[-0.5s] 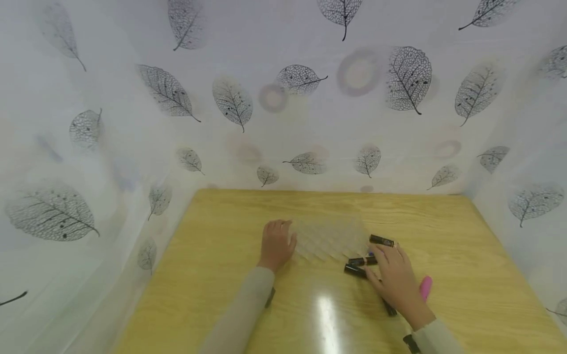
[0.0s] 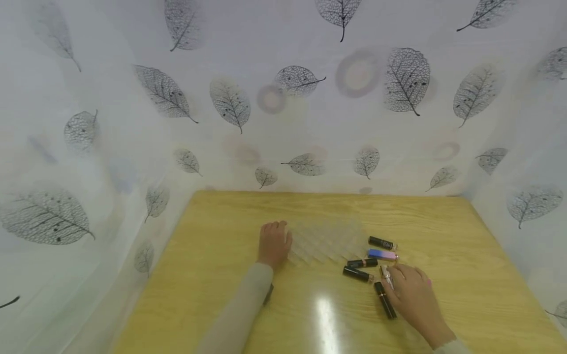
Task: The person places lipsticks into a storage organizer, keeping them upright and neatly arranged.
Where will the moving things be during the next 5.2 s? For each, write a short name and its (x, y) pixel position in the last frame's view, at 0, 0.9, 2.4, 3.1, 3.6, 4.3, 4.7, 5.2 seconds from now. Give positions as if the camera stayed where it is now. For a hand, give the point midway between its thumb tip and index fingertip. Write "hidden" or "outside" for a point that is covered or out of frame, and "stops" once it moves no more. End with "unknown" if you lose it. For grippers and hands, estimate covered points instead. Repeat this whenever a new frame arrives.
pink lipstick tube: hidden hidden (420, 295) (421, 297) (420, 297) (423, 291) (419, 285) (416, 280)
right hand: (386, 278) (411, 289) (424, 295) (422, 300) (420, 300) (422, 294) (419, 289) (414, 283)

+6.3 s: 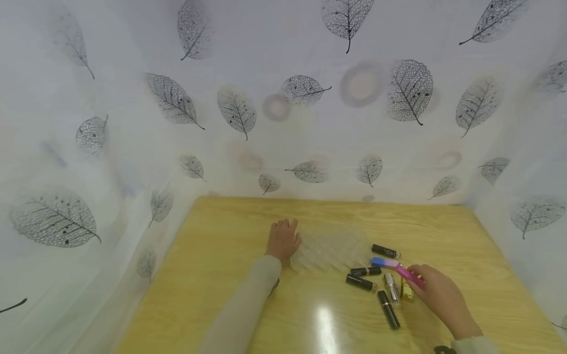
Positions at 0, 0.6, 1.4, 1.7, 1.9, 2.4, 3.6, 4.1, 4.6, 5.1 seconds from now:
pink lipstick tube: (410, 276) (400, 267) (381, 270) (377, 272) (375, 272) (373, 269) (380, 270) (379, 262) (371, 241) (364, 239)
left hand: (297, 229) (296, 228) (353, 257) (366, 271) (366, 272) (361, 271) (304, 234) (291, 230) stops
right hand: (408, 280) (397, 269) (378, 272) (375, 274) (374, 274) (378, 271) (379, 268) (379, 260) (370, 239) (363, 237)

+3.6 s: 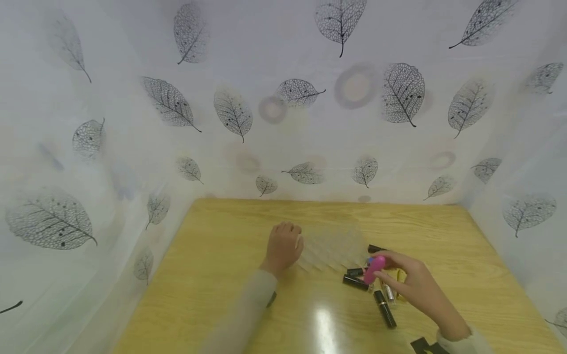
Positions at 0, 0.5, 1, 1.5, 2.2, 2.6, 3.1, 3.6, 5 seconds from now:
pink lipstick tube: (375, 269) (374, 262) (366, 241) (360, 239) (358, 245) (356, 250) stops
left hand: (300, 235) (287, 231) stops
right hand: (374, 267) (374, 259) (365, 239) (359, 238) (358, 244) (357, 246) (363, 244) (382, 261) (408, 276)

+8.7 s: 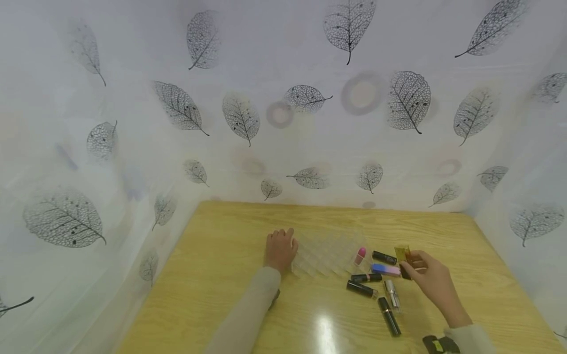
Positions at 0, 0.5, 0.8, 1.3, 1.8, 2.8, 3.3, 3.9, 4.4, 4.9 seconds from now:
square gold and black lipstick: (404, 262) (396, 257) (395, 256) (391, 259) (379, 263) (374, 263) (374, 266) (378, 265) (386, 264) (387, 263)
left hand: (293, 236) (293, 236) (293, 236) (295, 230) (368, 249) (368, 264) (369, 271) (370, 277) (313, 235) (300, 234)
right hand: (404, 261) (398, 255) (397, 255) (392, 259) (380, 265) (378, 270) (386, 260) (382, 257) (391, 256) (391, 256)

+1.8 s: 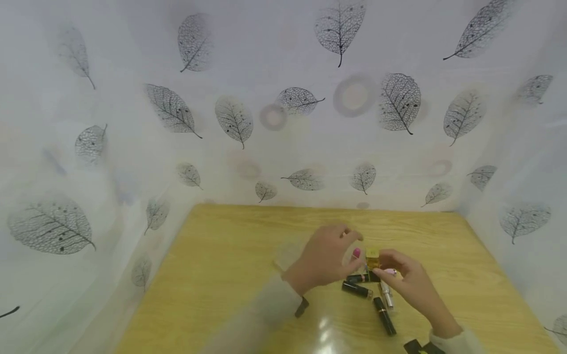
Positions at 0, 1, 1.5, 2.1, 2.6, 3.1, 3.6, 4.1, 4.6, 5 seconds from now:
square gold and black lipstick: (373, 264) (368, 263) (368, 266) (372, 265) (380, 264) (381, 263) (365, 251) (348, 246) (345, 248) (343, 250)
left hand: (362, 250) (362, 265) (363, 271) (364, 278) (308, 237) (295, 235) stops
right hand: (374, 265) (372, 270) (380, 260) (376, 257) (385, 256) (385, 256) (367, 246) (347, 240) (344, 242) (341, 248)

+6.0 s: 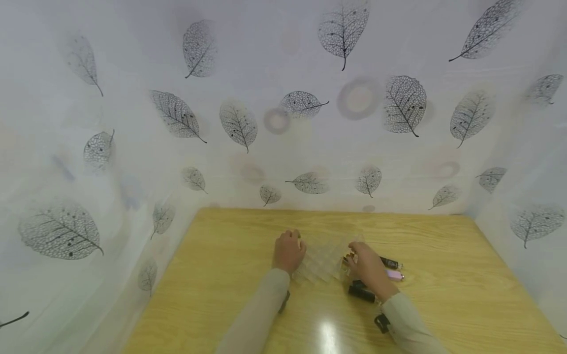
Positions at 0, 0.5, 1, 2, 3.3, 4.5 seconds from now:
silver lipstick tube: (394, 299) (394, 299) (394, 299) (394, 298) (394, 293) (397, 262)
right hand: (349, 254) (371, 268) (388, 296) (392, 314) (396, 302) (398, 267)

